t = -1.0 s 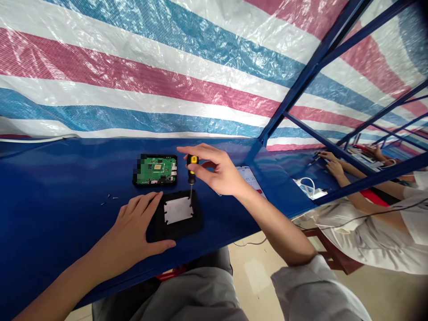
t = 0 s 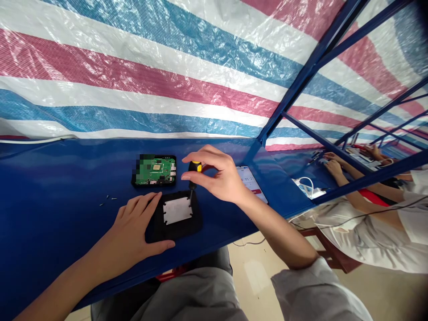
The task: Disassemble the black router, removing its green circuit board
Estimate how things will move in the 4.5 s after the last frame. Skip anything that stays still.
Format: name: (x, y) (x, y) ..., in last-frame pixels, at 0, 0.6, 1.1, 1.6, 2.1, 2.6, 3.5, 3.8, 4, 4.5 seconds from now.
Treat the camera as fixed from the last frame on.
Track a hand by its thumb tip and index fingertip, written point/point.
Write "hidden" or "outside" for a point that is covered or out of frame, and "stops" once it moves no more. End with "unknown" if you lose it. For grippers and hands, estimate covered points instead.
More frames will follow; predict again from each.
right hand: (181, 173)/(180, 164) (190, 166)/(178, 155) (185, 168)/(180, 155) (187, 166)/(186, 157) (188, 166)/(188, 158) (194, 164)/(183, 152) (187, 177)/(183, 165) (186, 180)/(177, 162) (189, 175)/(173, 158) (186, 179)/(177, 166)

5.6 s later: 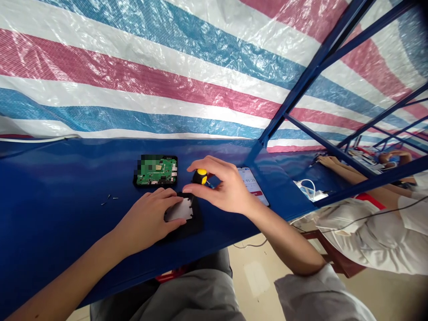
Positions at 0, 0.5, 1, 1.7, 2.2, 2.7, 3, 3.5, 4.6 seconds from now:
left hand: (186, 217)/(184, 202) (185, 218)/(184, 202) (186, 219)/(183, 205) (183, 226)/(183, 206) (182, 228)/(187, 204) (178, 224)/(173, 210) (178, 222)/(173, 206) (181, 220)/(175, 201) (178, 231)/(174, 197)
right hand: (182, 189)/(185, 175) (185, 186)/(183, 173) (191, 184)/(186, 171) (195, 184)/(190, 169) (195, 186)/(191, 171) (196, 186)/(193, 171) (196, 185)/(193, 171) (196, 185)/(193, 169) (198, 189)/(198, 173)

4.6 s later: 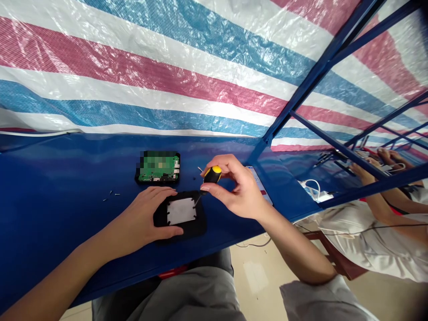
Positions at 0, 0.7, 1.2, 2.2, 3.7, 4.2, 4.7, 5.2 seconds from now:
black and yellow screwdriver: (211, 178) (203, 179) (202, 176) (204, 170) (201, 175) (204, 180) (206, 178) (220, 174)
right hand: (202, 187)/(201, 170) (198, 185)/(190, 170) (199, 179)/(189, 164) (203, 167)/(200, 154) (198, 179)/(192, 164) (204, 182)/(191, 176) (193, 187)/(195, 170) (214, 166)/(222, 164)

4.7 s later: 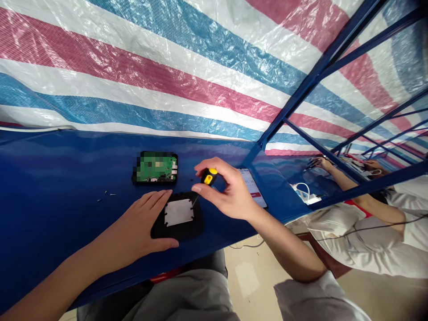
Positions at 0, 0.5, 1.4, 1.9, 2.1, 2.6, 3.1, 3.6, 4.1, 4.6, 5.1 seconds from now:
black and yellow screwdriver: (207, 179) (219, 175) (218, 181) (234, 177) (214, 206) (200, 212) (196, 209) (191, 210) stops
left hand: (174, 236)/(171, 191) (173, 236)/(171, 190) (174, 236)/(171, 191) (179, 230)/(174, 193) (183, 225)/(180, 198) (182, 221)/(182, 204) (183, 226)/(179, 211) (180, 224)/(178, 213) (165, 225)/(171, 205) (172, 226)/(173, 203) (171, 224)/(174, 206)
right hand: (194, 187)/(197, 171) (214, 168)/(221, 166) (206, 184)/(212, 176) (218, 183)/(220, 180) (201, 214)/(197, 202) (187, 244)/(187, 190) (180, 251)/(185, 198) (178, 252)/(183, 202) (177, 252)/(184, 197) (176, 254)/(184, 200) (176, 253)/(184, 201)

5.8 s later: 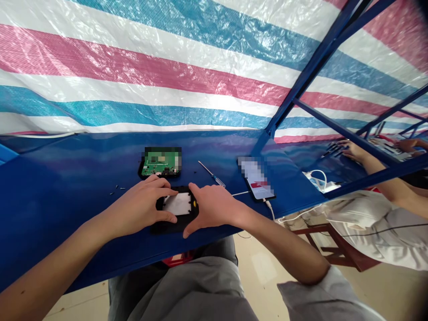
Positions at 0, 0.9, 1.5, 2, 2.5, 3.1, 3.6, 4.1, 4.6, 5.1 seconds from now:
black and yellow screwdriver: (195, 204) (226, 167) (191, 172) (191, 173) (189, 176) (189, 174) (197, 167) (199, 170) (213, 178) (202, 205)
left hand: (182, 216)/(178, 198) (188, 210)/(186, 195) (188, 210)/(187, 198) (188, 209)/(187, 199) (188, 209)/(186, 200) (189, 209)/(187, 198) (188, 209)/(187, 196) (188, 210)/(187, 196) (178, 216)/(179, 190) (174, 213)/(172, 202)
right hand: (179, 240)/(188, 194) (217, 148)/(222, 163) (174, 168)/(183, 174) (173, 171)/(184, 177) (172, 183)/(176, 166) (181, 181)/(174, 170) (186, 174)/(186, 150) (186, 180)/(190, 163) (204, 189)/(193, 181) (185, 228)/(189, 191)

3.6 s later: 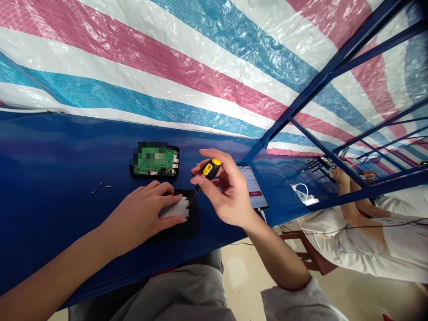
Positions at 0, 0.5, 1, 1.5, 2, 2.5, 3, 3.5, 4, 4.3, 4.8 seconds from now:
black and yellow screwdriver: (208, 173) (212, 178) (223, 186) (198, 211) (195, 211) (237, 176) (205, 176) (203, 177) (206, 179) stops
left hand: (185, 216)/(182, 200) (184, 217)/(181, 200) (171, 222)/(173, 193) (168, 219)/(166, 205) (169, 218)/(172, 202) (178, 220)/(180, 199) stops
right hand: (195, 180)/(198, 154) (196, 187)/(203, 169) (211, 198)/(202, 188) (180, 236)/(185, 195) (178, 236)/(186, 201) (220, 177)/(220, 173) (191, 179)/(191, 174) (189, 180)/(190, 175) (190, 181)/(194, 176) (189, 185)/(195, 180) (200, 185)/(196, 175)

